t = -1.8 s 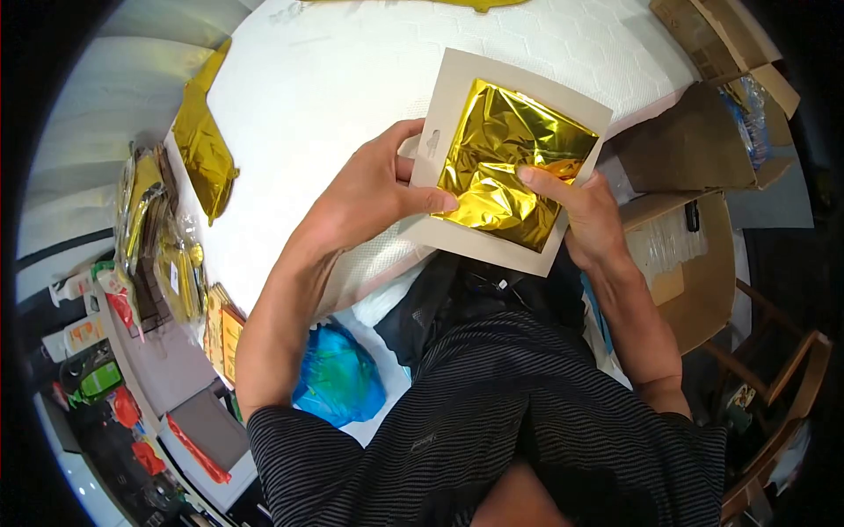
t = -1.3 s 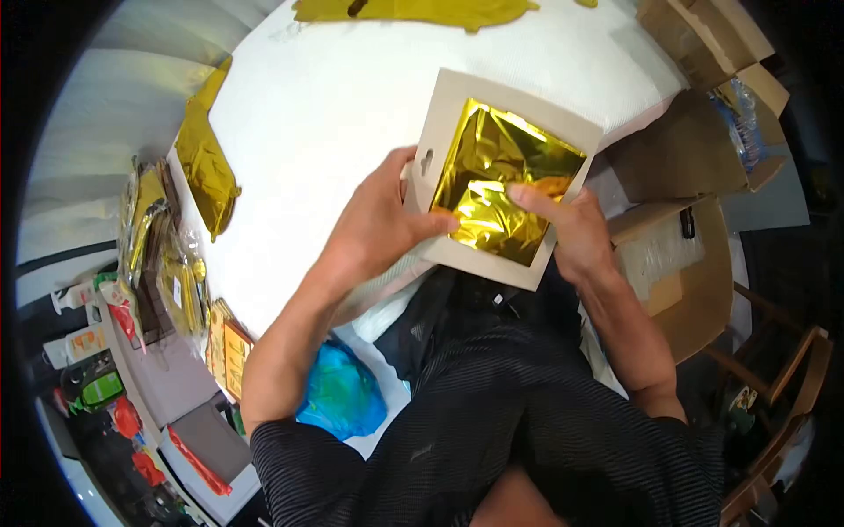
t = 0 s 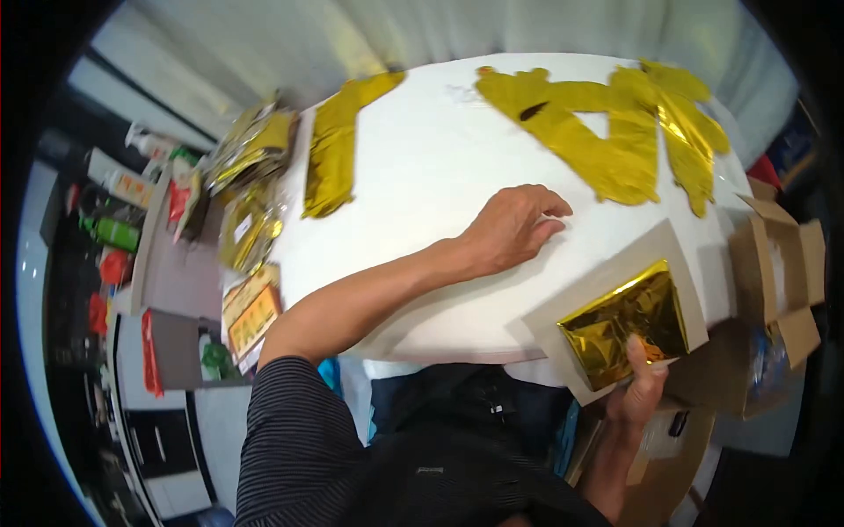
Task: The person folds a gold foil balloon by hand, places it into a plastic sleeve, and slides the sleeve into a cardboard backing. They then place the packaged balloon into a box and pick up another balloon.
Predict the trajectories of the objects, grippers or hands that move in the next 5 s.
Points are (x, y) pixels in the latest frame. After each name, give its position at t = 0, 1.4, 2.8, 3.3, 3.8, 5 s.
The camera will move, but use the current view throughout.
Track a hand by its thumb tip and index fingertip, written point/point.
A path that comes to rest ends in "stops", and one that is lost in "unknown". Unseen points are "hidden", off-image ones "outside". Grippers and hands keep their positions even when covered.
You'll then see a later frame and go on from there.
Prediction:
folded gold foil balloon on cardboard backing: (622, 323) (540, 307) (642, 350) (642, 340) stops
flat lobed gold foil balloon: (683, 125) (683, 125) (683, 125) (683, 125) (691, 135) (694, 146)
left hand: (555, 225)/(561, 211) (274, 307)/(268, 288) (683, 179)/(690, 161) (687, 209)/(700, 182) (680, 133)/(674, 127) (668, 89)/(662, 92)
right hand: (632, 340)/(646, 313) (547, 324)/(563, 297) (640, 370)/(654, 345) (642, 359)/(652, 336) stops

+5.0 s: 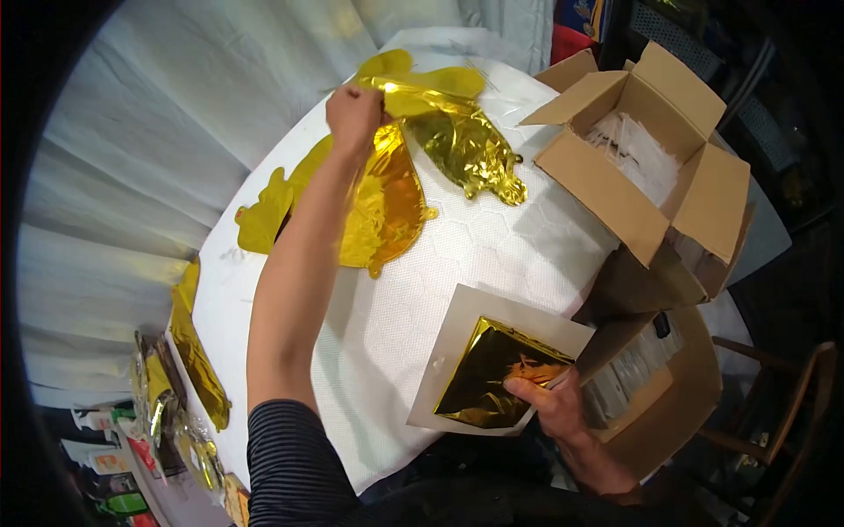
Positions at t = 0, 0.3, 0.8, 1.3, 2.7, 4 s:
folded gold foil balloon on cardboard backing: (501, 369) (505, 374) (510, 377) (502, 374) (474, 421) (463, 426)
clear plastic sleeve: (448, 53) (448, 53) (448, 53) (436, 75) (254, 453) (259, 474)
flat lobed gold foil balloon: (442, 116) (403, 167) (424, 182) stops
left hand: (377, 86)/(373, 96) (354, 153)/(348, 165) (437, 104)/(412, 88) (502, 122)/(492, 109) (269, 392)/(269, 370) (309, 425)/(307, 419)
right hand: (510, 385)/(512, 358) (514, 390)/(516, 366) (520, 394)/(522, 358) (509, 394)/(510, 358) (486, 445)/(494, 411) (474, 447)/(486, 412)

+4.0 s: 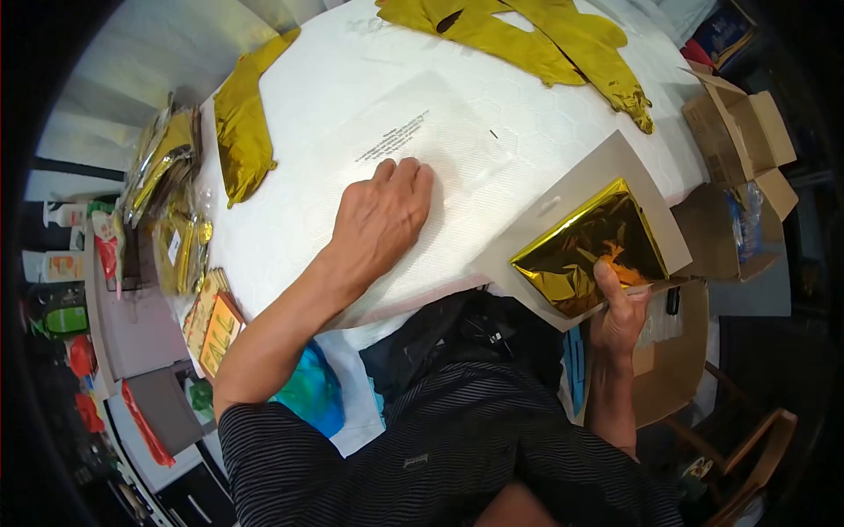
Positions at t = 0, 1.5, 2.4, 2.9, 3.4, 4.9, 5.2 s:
folded gold foil balloon on cardboard backing: (591, 244) (557, 248) (562, 254) (570, 258) (565, 264) (550, 261) (548, 259)
clear plastic sleeve: (415, 155) (501, 182) (505, 192) (520, 188) (518, 198) stops
left hand: (406, 192)/(410, 182) (533, 162)/(525, 159) (513, 207)/(516, 192) (517, 237)/(525, 223) (536, 238)/(541, 227) (541, 246)/(548, 236) (544, 241)/(550, 232)
right hand: (599, 267)/(616, 237) (569, 263)/(574, 241) (571, 267)/(574, 247) (575, 272)/(581, 252) (566, 279)/(574, 257) (563, 299)/(554, 311) (556, 297)/(548, 310)

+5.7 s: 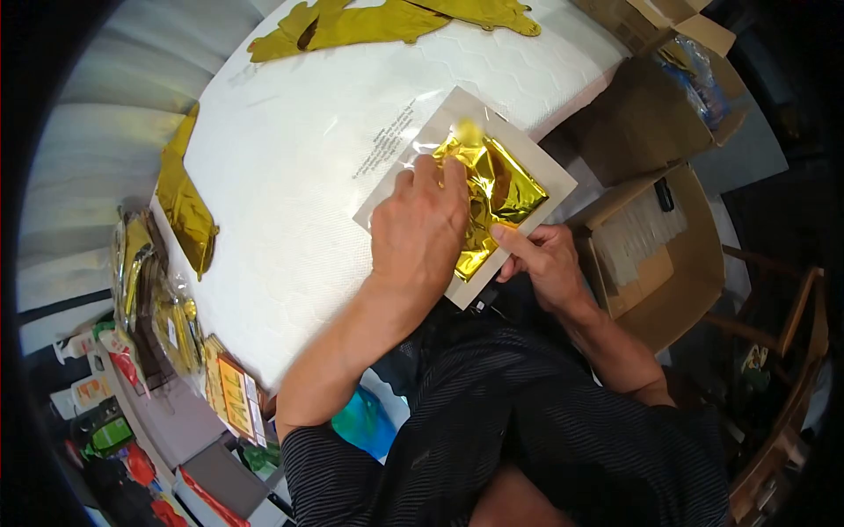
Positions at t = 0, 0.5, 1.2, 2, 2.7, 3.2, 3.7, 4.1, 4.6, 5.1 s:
folded gold foil balloon on cardboard backing: (475, 199) (462, 202) (460, 190) (450, 196) (437, 196) (435, 195) stops
clear plastic sleeve: (402, 158) (407, 161) (420, 164) (427, 168) (424, 175) (423, 176) (423, 174) (422, 173) (423, 176) (426, 187)
left hand: (446, 195)/(443, 180) (462, 186)/(465, 160) (454, 201)/(452, 189) (462, 193)/(463, 177) (495, 310)/(492, 294) (469, 246)/(492, 242) (458, 240)/(481, 239) (455, 240)/(476, 238) stops
right hand: (496, 232)/(493, 247) (488, 234)/(484, 249) (486, 228)/(481, 247) (486, 231)/(475, 244) (500, 252)/(489, 250) (504, 220)/(492, 216) (506, 223)/(494, 221) (498, 221)/(487, 221) (493, 220)/(483, 219) (496, 228)/(493, 238)

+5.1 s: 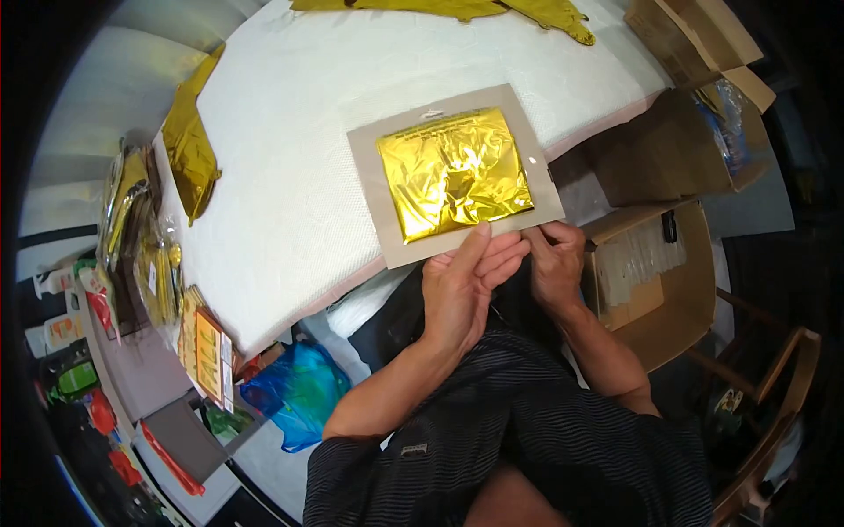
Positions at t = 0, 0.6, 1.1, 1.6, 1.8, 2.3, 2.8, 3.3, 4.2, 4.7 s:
folded gold foil balloon on cardboard backing: (455, 174) (463, 173) (463, 179) (470, 180) (474, 183) (471, 177) (472, 162) (475, 157) (457, 170) (455, 169)
clear plastic sleeve: (452, 167) (463, 170) (463, 178) (469, 178) (473, 179) (471, 176) (471, 161) (475, 156) (455, 168) (454, 168)
left hand: (478, 226)/(499, 223) (472, 244)/(493, 244) (458, 249)/(471, 254) (463, 250)/(470, 259) (470, 254)/(480, 260) (372, 174)/(370, 161) (423, 87)/(418, 99) (402, 74)/(419, 94) (391, 105)/(402, 99) (394, 100)/(406, 96)
right hand: (518, 223)/(511, 232) (503, 224)/(489, 224) (499, 236)/(489, 235) (497, 266)/(487, 261) (498, 249)/(488, 252) (514, 230)/(505, 237) (518, 214)/(504, 211) (516, 216)/(508, 225) (504, 218)/(497, 225) (497, 221)/(491, 227)

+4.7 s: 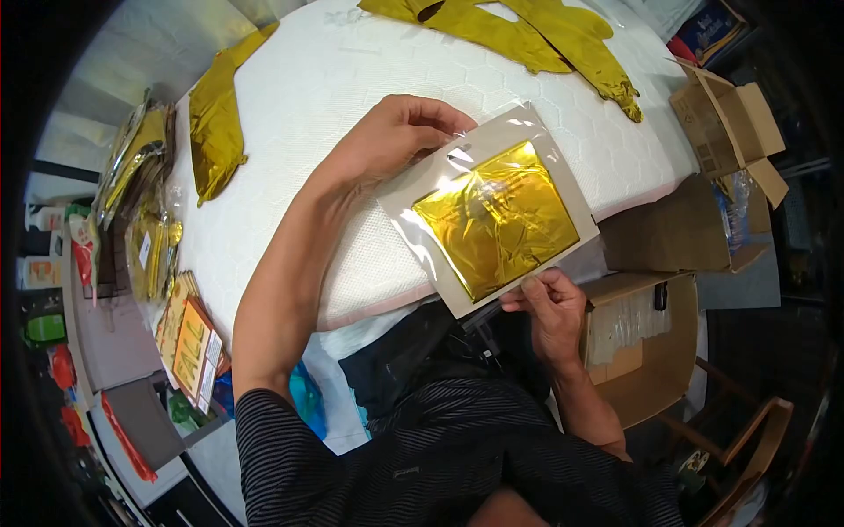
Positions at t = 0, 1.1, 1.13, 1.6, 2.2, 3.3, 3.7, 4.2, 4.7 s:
folded gold foil balloon on cardboard backing: (494, 217) (490, 222) (490, 222) (463, 190) (433, 157) stops
clear plastic sleeve: (493, 216) (488, 221) (489, 221) (464, 191) (435, 161) stops
left hand: (457, 137)/(468, 134) (440, 92)/(461, 131) (440, 96)/(458, 132) (410, 132)/(419, 125) (496, 212)/(515, 166) (488, 211)/(512, 172) (489, 211)/(513, 173) (488, 211)/(512, 173) (485, 204)/(505, 152)
right hand: (526, 277)/(518, 282) (518, 286)/(508, 293) (518, 284)/(508, 291) (524, 258)/(503, 261) (559, 215)/(539, 196) (547, 200)/(550, 193) (543, 195)/(548, 185) (544, 204)/(553, 202) (653, 296)/(642, 282)

